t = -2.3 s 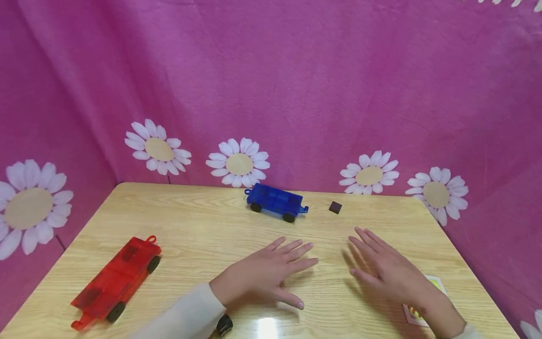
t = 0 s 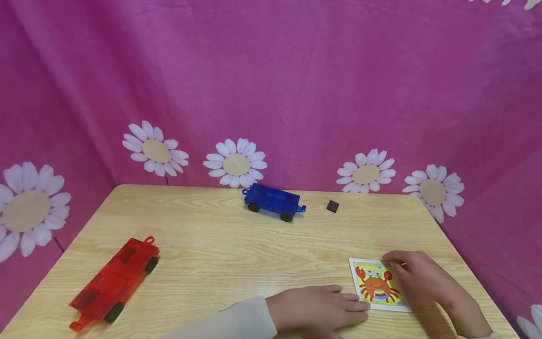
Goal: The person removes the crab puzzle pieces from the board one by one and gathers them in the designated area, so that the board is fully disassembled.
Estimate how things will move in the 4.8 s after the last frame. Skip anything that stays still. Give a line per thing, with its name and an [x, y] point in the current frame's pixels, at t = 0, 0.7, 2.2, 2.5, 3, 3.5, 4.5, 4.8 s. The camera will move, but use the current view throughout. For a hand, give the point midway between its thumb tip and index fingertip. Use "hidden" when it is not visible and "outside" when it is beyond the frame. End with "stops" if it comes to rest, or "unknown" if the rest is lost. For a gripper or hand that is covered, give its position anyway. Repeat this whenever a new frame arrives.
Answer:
white crab puzzle board: [379, 284] [294, 268] [261, 269] stops
puzzle piece with red claw: [361, 271] [280, 257] [249, 258] stops
yellow puzzle piece with crab eyes: [373, 271] [292, 255] [261, 257] stops
puzzle piece with red claw: [387, 274] [305, 257] [274, 260] stops
puzzle piece with crab legs: [365, 284] [281, 269] [249, 268] hidden hidden hidden hidden hidden
orange crab body puzzle piece: [377, 283] [293, 268] [261, 268] [261, 263] stops
left hand: [361, 327] [281, 308] [266, 301] [280, 297] [280, 292] stops
right hand: [383, 260] [307, 244] [267, 240] [257, 238] [258, 240] stops

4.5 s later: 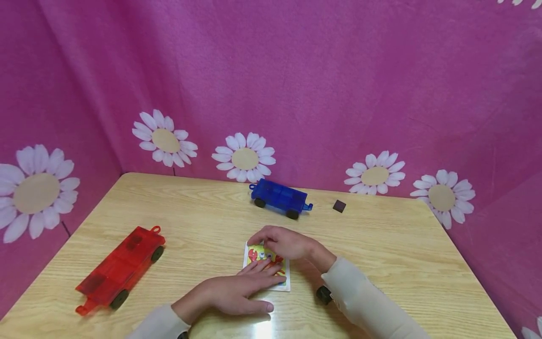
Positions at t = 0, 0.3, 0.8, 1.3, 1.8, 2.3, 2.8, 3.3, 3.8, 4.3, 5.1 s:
puzzle piece with red claw: [253, 253] [253, 253] [254, 253] [275, 244] [308, 252] stops
yellow puzzle piece with crab eyes: [264, 252] [264, 252] [264, 252] [264, 252] [264, 252] [264, 252] [264, 252] [264, 252] [266, 252] [266, 251] [280, 246]
right hand: [261, 240] [261, 240] [256, 240] [279, 231] [306, 240] [306, 239] [286, 239] [267, 243] [270, 243] [268, 242] [282, 236]

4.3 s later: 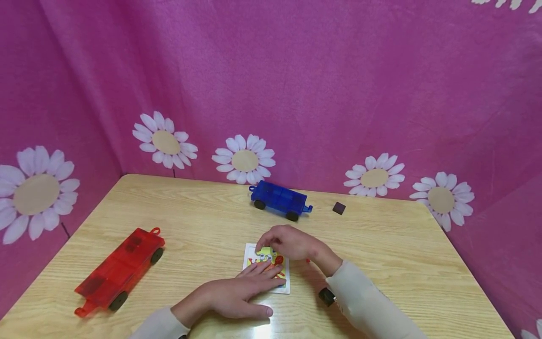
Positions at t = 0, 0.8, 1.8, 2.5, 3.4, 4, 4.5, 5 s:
yellow puzzle piece with crab eyes: [266, 252] [280, 248] [333, 251] stops
right hand: [268, 244] [281, 238] [330, 242] [331, 242] [287, 246] [281, 251] [279, 249] [278, 244]

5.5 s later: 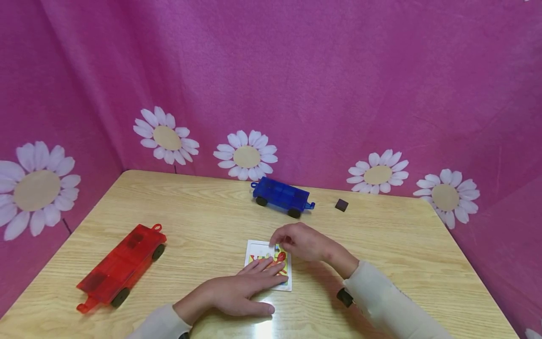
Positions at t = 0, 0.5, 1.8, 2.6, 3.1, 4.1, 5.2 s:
puzzle piece with red claw: [281, 254] [293, 249] [366, 253] stops
right hand: [279, 242] [292, 239] [358, 243] [354, 240] [329, 230] [263, 248] [264, 249]

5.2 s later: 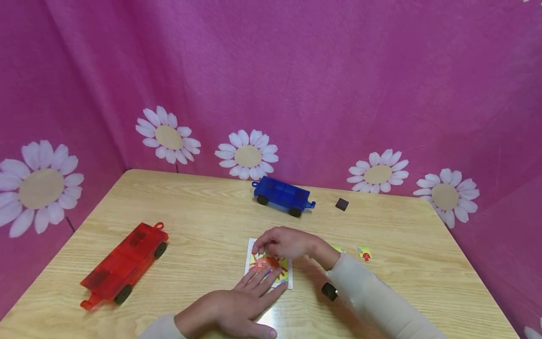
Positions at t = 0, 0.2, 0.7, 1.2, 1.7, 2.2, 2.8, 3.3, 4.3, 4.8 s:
puzzle piece with crab legs: [258, 261] [258, 261] [259, 260] [258, 260] [258, 261] [260, 259] [292, 258] [311, 268] [313, 273] [313, 273]
right hand: [265, 248] [262, 248] [262, 248] [261, 249] [261, 248] [262, 245] [294, 245] [312, 255] [314, 256] [294, 245]

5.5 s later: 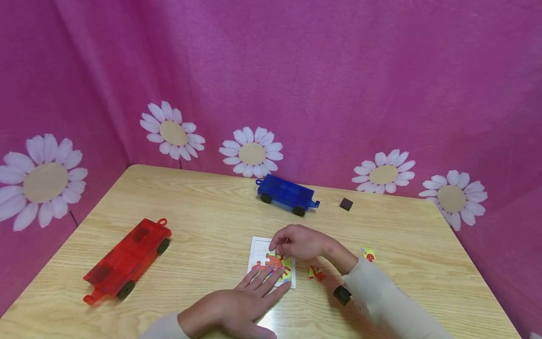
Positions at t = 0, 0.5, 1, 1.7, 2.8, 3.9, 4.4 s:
orange crab body puzzle piece: [274, 261] [274, 261] [273, 260] [274, 259] [295, 248] [346, 275] [345, 277]
right hand: [278, 246] [278, 246] [276, 246] [276, 246] [299, 235] [343, 259] [342, 258]

